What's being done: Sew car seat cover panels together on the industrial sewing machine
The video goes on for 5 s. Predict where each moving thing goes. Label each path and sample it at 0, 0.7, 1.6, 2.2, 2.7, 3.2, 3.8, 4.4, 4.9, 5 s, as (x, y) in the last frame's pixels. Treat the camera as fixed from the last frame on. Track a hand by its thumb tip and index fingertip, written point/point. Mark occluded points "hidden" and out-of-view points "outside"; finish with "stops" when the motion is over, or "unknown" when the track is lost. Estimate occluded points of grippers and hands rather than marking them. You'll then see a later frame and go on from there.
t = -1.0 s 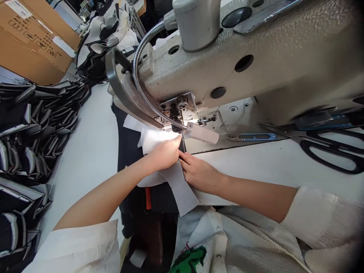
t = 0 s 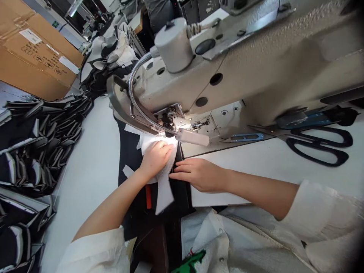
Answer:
black seat cover with orange stripe and grey panels: (148, 167) (144, 157) (143, 151) (144, 156) (144, 156) (144, 154) (142, 154) (143, 146) stops
left hand: (170, 149)/(172, 147) (169, 148)/(176, 143) (166, 155)/(176, 146) (162, 149)/(166, 148) (163, 148)/(165, 147) (166, 153)/(167, 155) (169, 154)/(170, 154) (174, 157)/(181, 148) unknown
right hand: (184, 177)/(172, 176) (182, 172)/(178, 169) (188, 164)/(189, 165) (183, 172)/(180, 164) (173, 175)/(172, 162) (180, 216)/(165, 215) (168, 192)/(161, 191) (176, 172)/(170, 170) (183, 173)/(189, 173) (183, 174)/(189, 172)

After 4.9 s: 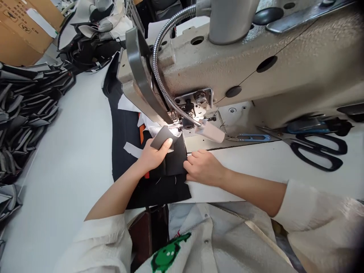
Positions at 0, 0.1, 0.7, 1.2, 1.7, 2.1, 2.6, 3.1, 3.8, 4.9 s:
black seat cover with orange stripe and grey panels: (142, 138) (142, 137) (137, 134) (143, 137) (145, 135) (143, 129) (141, 129) (141, 127) (140, 121) (135, 110)
right hand: (186, 169)/(191, 168) (185, 170)/(192, 167) (185, 165)/(180, 155) (183, 171)/(181, 160) (184, 205)/(171, 177) (176, 183)/(169, 169) (179, 192)/(168, 178) (178, 187)/(168, 174) (162, 190)/(156, 167) (161, 183)/(156, 162)

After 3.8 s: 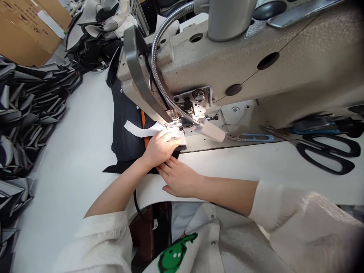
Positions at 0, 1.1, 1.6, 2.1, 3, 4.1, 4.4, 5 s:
black seat cover with orange stripe and grey panels: (142, 120) (137, 109) (134, 106) (138, 107) (130, 113) (89, 186) (90, 177) (86, 188)
left hand: (177, 142)/(182, 141) (175, 132)/(178, 131) unknown
right hand: (163, 188)/(157, 166) (161, 181)/(157, 161) (161, 183)/(157, 162) (161, 185)/(157, 164) (173, 178)/(165, 176) (166, 158)/(153, 144) (158, 156)/(153, 151) (158, 159)/(145, 146)

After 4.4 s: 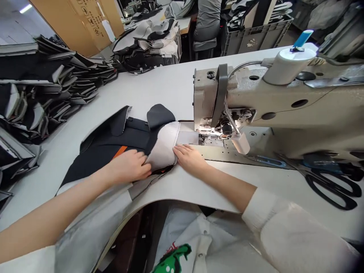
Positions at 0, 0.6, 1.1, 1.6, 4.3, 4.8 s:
black seat cover with orange stripe and grey panels: (119, 158) (118, 166) (124, 163) (133, 163) hidden hidden
left hand: (150, 170)/(144, 172) (166, 140)/(174, 132) (173, 139)/(177, 134) (190, 148)/(195, 140) unknown
right hand: (179, 157)/(173, 151) (180, 158)/(172, 144) (184, 157)/(181, 152) (198, 165)/(194, 158) unknown

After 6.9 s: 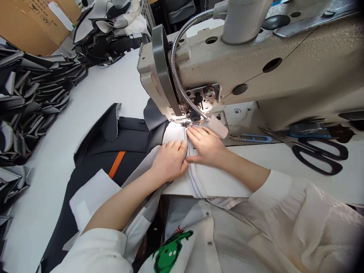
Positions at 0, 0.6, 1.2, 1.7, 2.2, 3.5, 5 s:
black seat cover with orange stripe and grey panels: (118, 167) (116, 166) (117, 162) (119, 161) (130, 169) (128, 161) (125, 160)
long white striped tape: (196, 186) (197, 183) (199, 183) (204, 188) (204, 193) (199, 187) (206, 181)
left hand: (185, 159)/(185, 143) (185, 159)/(185, 142) (187, 150)/(185, 137) (175, 178)/(175, 157) (182, 176)/(190, 153) (181, 154)/(186, 139) (179, 144)/(184, 135)
right hand: (186, 158)/(186, 132) (192, 140)/(184, 131) (189, 137)/(186, 134) (192, 143)/(183, 138) (193, 146)/(185, 138) (190, 147)/(196, 149) (189, 137)/(191, 138)

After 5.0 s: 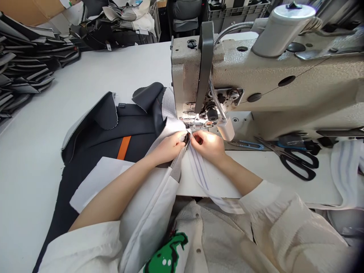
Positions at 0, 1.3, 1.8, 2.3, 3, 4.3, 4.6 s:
black seat cover with orange stripe and grey panels: (123, 155) (125, 152) (126, 149) (132, 147) (145, 141) hidden (155, 126)
long white striped tape: (205, 182) (206, 181) (207, 185) (250, 208) (268, 234) (270, 216) (270, 216)
left hand: (183, 143)/(187, 135) (183, 138)/(180, 138) (183, 132)/(180, 132) (181, 136)/(178, 138) (183, 139)/(180, 140) unknown
right hand: (192, 138)/(193, 140) (189, 138)/(187, 136) (189, 141)/(187, 132) (291, 233)/(283, 213) outside/(334, 224) (348, 140)/(353, 121) (355, 137)/(361, 120)

